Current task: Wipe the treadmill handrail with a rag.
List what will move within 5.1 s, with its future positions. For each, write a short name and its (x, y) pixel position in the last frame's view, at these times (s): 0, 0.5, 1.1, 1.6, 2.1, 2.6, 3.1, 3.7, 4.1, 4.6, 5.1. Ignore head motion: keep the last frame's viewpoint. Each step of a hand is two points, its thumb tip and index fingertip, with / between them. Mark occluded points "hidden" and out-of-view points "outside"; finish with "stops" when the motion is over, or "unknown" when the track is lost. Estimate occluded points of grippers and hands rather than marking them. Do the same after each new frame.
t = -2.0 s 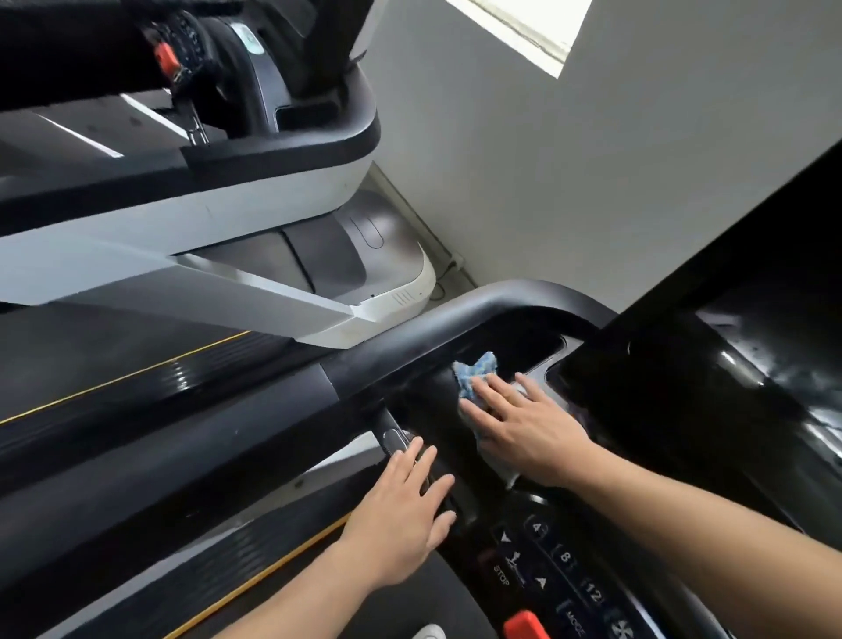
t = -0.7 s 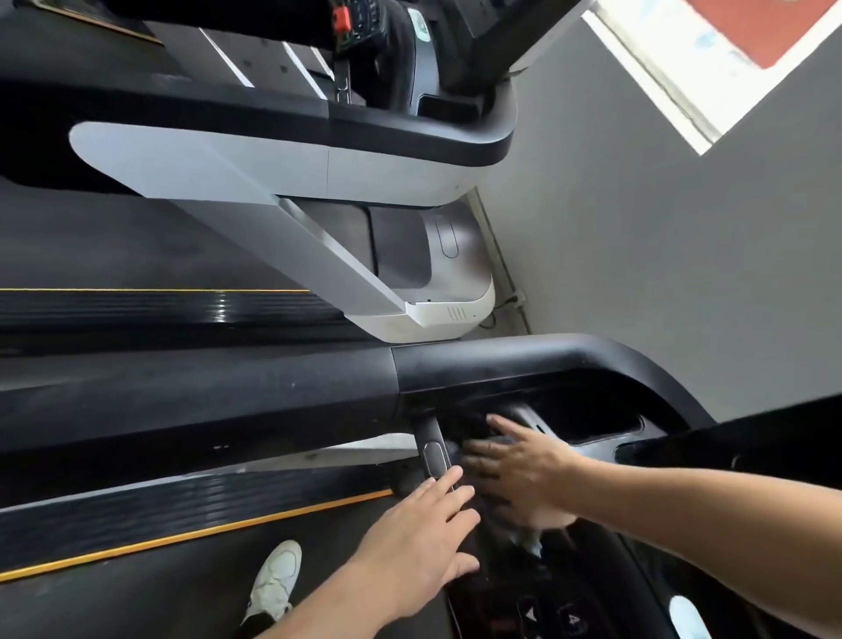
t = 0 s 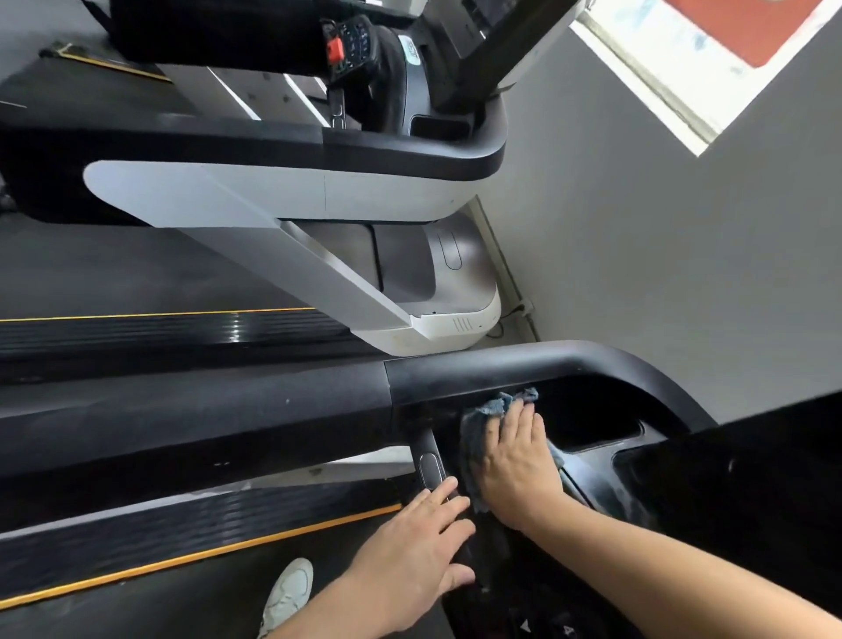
blue cleaning rag: (492, 427) (504, 432) (462, 503) (410, 441) (429, 447) (447, 497) (453, 458) outside outside outside outside
left hand: (471, 579)/(463, 538) (473, 636)/(469, 560) (428, 484)/(448, 473) (393, 465)/(409, 452) (420, 470)/(433, 457) (457, 549)/(453, 511) (484, 464)/(488, 442) (588, 608)/(629, 610) outside outside outside
right hand: (478, 465)/(506, 413) (504, 455)/(519, 414) (483, 473)/(491, 513) (411, 464)/(434, 456) (415, 502)/(443, 463) (433, 574)/(461, 520) (445, 472)/(452, 463) outside outside outside outside

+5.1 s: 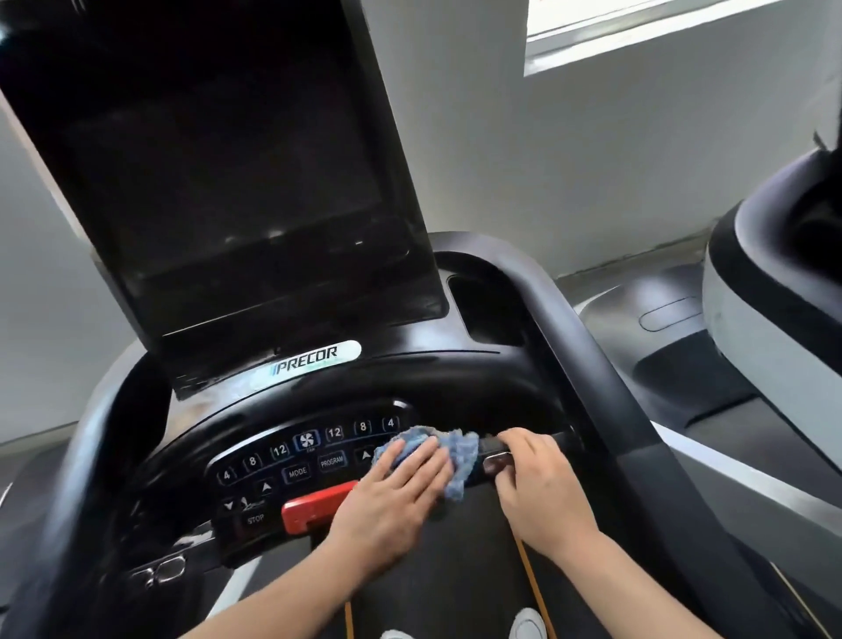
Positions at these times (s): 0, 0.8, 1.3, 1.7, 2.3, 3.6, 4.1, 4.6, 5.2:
blue cleaning rag: (441, 455) (489, 405) (487, 426) (507, 415) (482, 421) (491, 383) (487, 385) (462, 407) (484, 455)
left hand: (419, 502)/(439, 458) (462, 428)/(457, 428) (445, 428)/(456, 431) (481, 420)/(499, 429) (439, 423)/(460, 437) (452, 379)/(490, 378) (420, 397)/(455, 397) (440, 424)/(463, 429) (431, 490)/(437, 484)
right hand: (508, 470)/(502, 446) (526, 472)/(521, 460) (486, 445)/(524, 428) (485, 439)/(530, 418) (483, 441)/(531, 419) (480, 446)/(528, 421) (486, 458)/(529, 428) (479, 461)/(503, 433) (452, 517)/(470, 474)

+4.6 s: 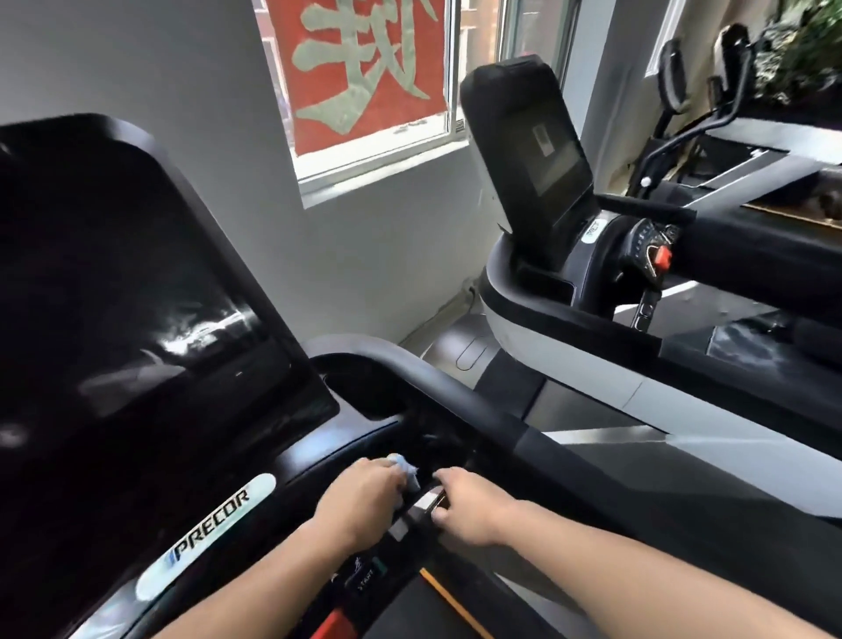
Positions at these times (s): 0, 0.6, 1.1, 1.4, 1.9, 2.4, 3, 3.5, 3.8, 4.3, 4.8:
blue cleaning rag: (404, 472) (431, 507) (459, 481) (440, 505) (436, 508) (426, 516) (441, 483) (409, 520) (430, 499) (399, 480) (304, 431)
left hand: (394, 497)/(412, 490) (408, 565)/(407, 560) (396, 573)/(398, 579) (398, 582)/(392, 588) (387, 596)/(388, 575) (380, 599)/(384, 571) (380, 601)/(382, 586) (385, 577)/(388, 568) (386, 581)/(388, 577) (383, 475)/(402, 460) (269, 418)/(268, 425)
right hand: (435, 511)/(436, 480) (433, 580)/(426, 535) (480, 551)/(466, 497) (456, 594)/(441, 536) (430, 572)/(434, 550) (431, 587)/(423, 551) (441, 526)/(442, 486) (428, 572)/(403, 522) (458, 533)/(431, 485) (403, 470)/(407, 478) (299, 431)/(285, 433)

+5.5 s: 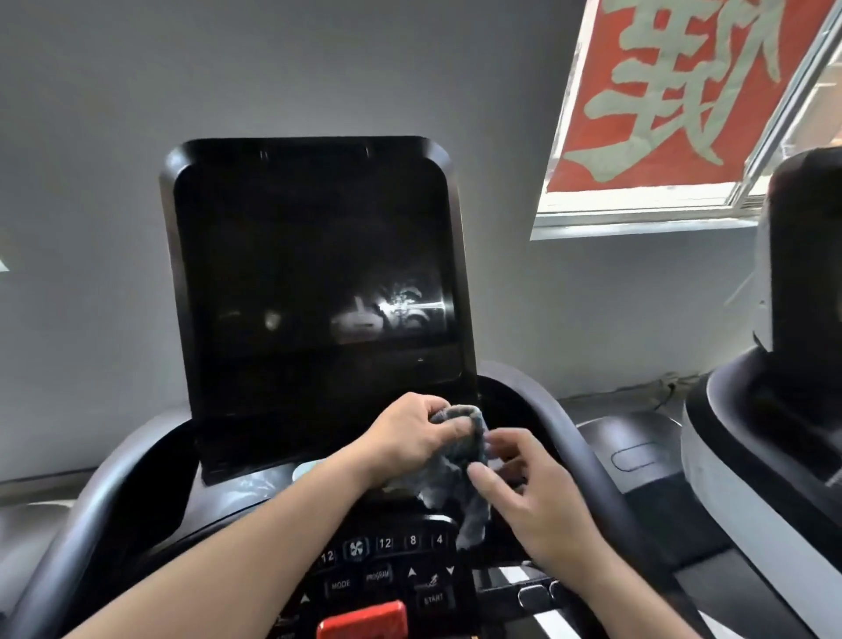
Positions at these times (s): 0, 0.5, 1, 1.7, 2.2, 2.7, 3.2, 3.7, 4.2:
blue cleaning rag: (454, 468) (467, 428) (488, 424) (535, 378) (643, 404) (755, 505) outside outside outside
left hand: (478, 421)/(456, 441) (470, 395)/(476, 396) (481, 348)/(484, 351) (527, 356)/(538, 336) (588, 355)/(602, 338) (657, 416)/(688, 403) (753, 517)/(743, 514) (758, 624)/(766, 616) outside
right hand: (474, 481)/(481, 462) (479, 399)/(486, 409) (496, 375)/(490, 386) (584, 368)/(565, 378) (716, 429)/(695, 369) outside outside outside outside

